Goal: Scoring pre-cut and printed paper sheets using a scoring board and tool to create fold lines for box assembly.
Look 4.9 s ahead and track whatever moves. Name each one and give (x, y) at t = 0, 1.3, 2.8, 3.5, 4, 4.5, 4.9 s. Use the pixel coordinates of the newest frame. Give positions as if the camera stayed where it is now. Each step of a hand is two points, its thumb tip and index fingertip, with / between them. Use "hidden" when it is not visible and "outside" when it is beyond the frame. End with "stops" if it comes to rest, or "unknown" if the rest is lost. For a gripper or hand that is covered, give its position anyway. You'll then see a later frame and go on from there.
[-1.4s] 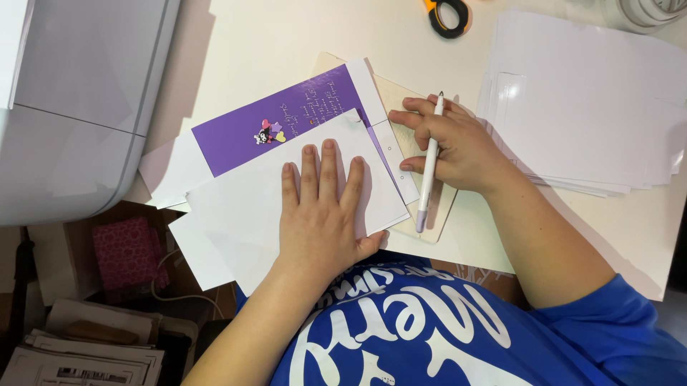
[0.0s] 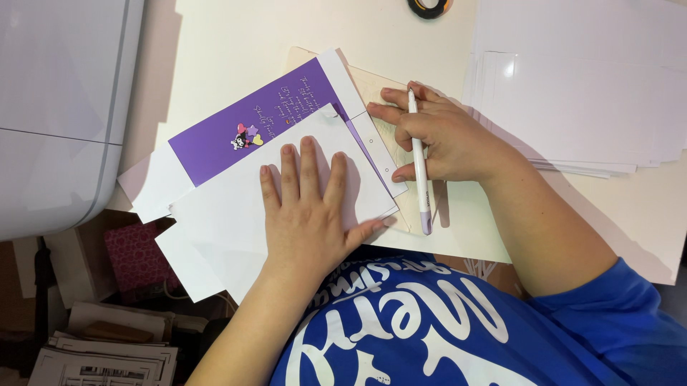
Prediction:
white scoring stylus: (419, 161) (402, 170) (359, 119) (365, 111) (414, 193) stops
purple printed box sheet: (263, 139) (249, 127) (256, 131) (256, 127) (260, 124) (265, 124) (265, 122)
plain white paper sheet: (281, 202) (255, 192) (264, 201) (263, 195) (265, 190) (271, 188) (274, 183)
left hand: (391, 230)/(338, 158) (376, 198)/(326, 128) (384, 225)/(341, 136) (382, 221)/(343, 128) (378, 241)/(342, 125) (378, 242)/(348, 126) (378, 238)/(349, 122)
right hand: (397, 191)/(415, 155) (382, 209)/(397, 169) (357, 123)/(359, 99) (356, 116)/(359, 92) (396, 215)/(411, 186) (398, 212)/(415, 192) (400, 208)/(414, 190)

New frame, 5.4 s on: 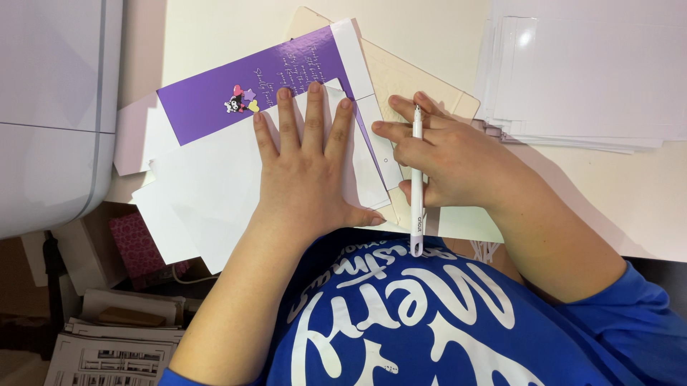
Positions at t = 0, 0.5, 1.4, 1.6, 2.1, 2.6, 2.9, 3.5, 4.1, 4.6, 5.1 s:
white scoring stylus: (416, 180) (415, 178) (357, 80) (357, 82) (358, 75) (355, 78) (363, 73) (428, 181) (424, 180) (423, 181) (364, 81)
purple printed box sheet: (255, 107) (255, 105) (238, 117) (239, 116) (239, 114) (241, 113) (245, 110) (251, 107) (252, 107) (254, 105) (245, 114)
plain white paper sheet: (268, 174) (269, 173) (260, 187) (261, 189) (260, 187) (262, 183) (263, 176) (269, 173) (269, 174) (270, 172) (265, 187)
left hand: (381, 227)/(347, 104) (387, 229)/(346, 105) (383, 203)/(335, 105) (384, 204)/(337, 107) (384, 199)/(339, 103) (383, 197)/(340, 102) (382, 194)/(339, 103) (383, 190)/(344, 102) (386, 190)/(346, 104) (386, 190)/(346, 102) (384, 203)/(343, 112)
right hand: (405, 194)/(416, 172) (406, 194)/(412, 172) (343, 73)/(333, 31) (347, 77)/(337, 31) (347, 77)/(339, 29) (348, 78)/(355, 54) (350, 74)/(356, 46) (406, 198)/(423, 177) (406, 190)/(412, 167) (408, 190)/(407, 165) (352, 84)/(353, 61)

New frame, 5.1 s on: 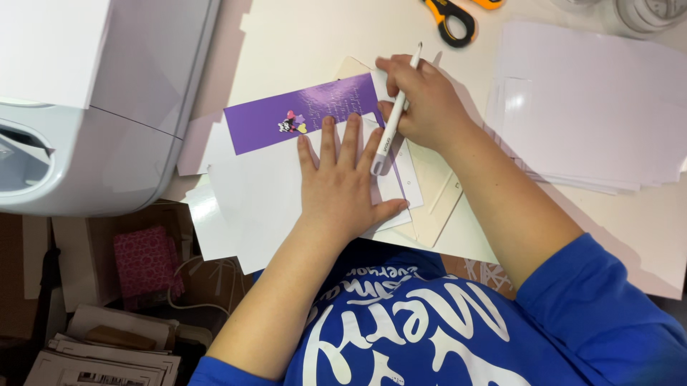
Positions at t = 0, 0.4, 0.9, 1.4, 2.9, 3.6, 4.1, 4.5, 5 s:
white scoring stylus: (396, 112) (396, 115) (397, 113) (440, 75) (487, 222) (435, 84) (442, 130) (480, 223) (455, 226)
left hand: (407, 210)/(380, 133) (408, 211)/(379, 132) (410, 211)/(380, 131) (408, 213)/(373, 130) (403, 192)/(367, 117) (403, 200)/(366, 119) (404, 202)/(366, 121) (406, 202)/(368, 121) (390, 256)/(388, 184)
right hand: (385, 113)/(389, 95) (386, 111)/(381, 80) (385, 113)/(398, 100) (394, 71)/(396, 80) (429, 210)/(429, 220) (390, 80)/(392, 85) (402, 122)/(405, 127) (425, 226)/(432, 240) (412, 210)/(410, 197)

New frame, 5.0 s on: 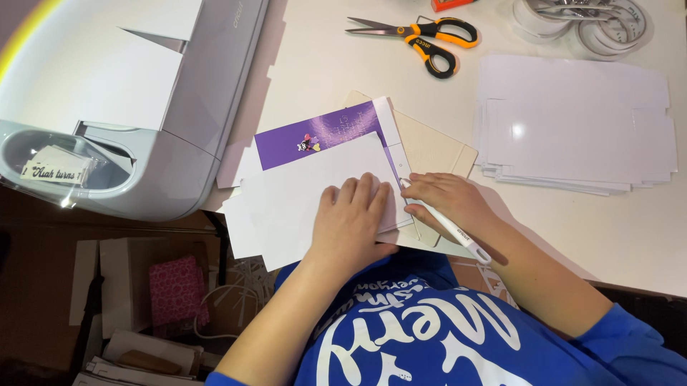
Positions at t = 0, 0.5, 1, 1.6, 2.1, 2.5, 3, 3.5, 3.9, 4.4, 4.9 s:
white scoring stylus: (447, 223) (464, 208) (521, 139) (520, 140) (429, 148) stops
purple printed box sheet: (320, 147) (320, 148) (389, 152) (406, 152) (401, 146) (404, 140) (402, 141) (402, 138) (396, 138) stops
plain white paper sheet: (320, 200) (322, 198) (372, 207) (363, 166) (361, 160) (361, 156) (359, 159) (358, 157) (353, 164) stops
left hand: (393, 256)/(387, 192) (359, 228)/(372, 196) (396, 245)/(423, 222) (364, 214)/(372, 214) (328, 189)/(349, 184) (315, 143)/(291, 119) (308, 144)/(277, 123) (323, 143)/(292, 116) (313, 151)/(286, 116) (310, 157)/(298, 133) (395, 162)/(375, 128)
right hand: (409, 211)/(407, 201) (422, 198)/(417, 190) (479, 121)/(492, 124) (461, 141)/(472, 140) (405, 157)/(438, 127) (404, 156)/(437, 128) (402, 156)/(436, 129) (402, 157)/(435, 130) (400, 156)/(433, 132) (395, 161)/(432, 131) (402, 157)/(434, 131)

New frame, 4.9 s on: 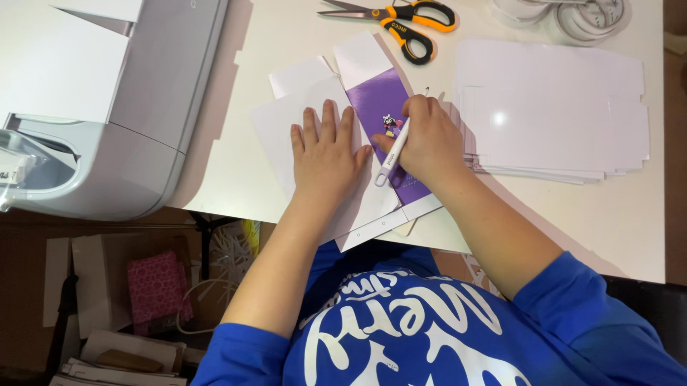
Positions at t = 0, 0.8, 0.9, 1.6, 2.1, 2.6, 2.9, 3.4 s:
white scoring stylus: (400, 139) (411, 108) stops
plain white paper sheet: (325, 159) (323, 154) (321, 152) (316, 150) (318, 148) stops
right hand: (376, 148)/(408, 120) (398, 101)/(414, 93) (395, 100)/(411, 93) (395, 97)/(409, 96) stops

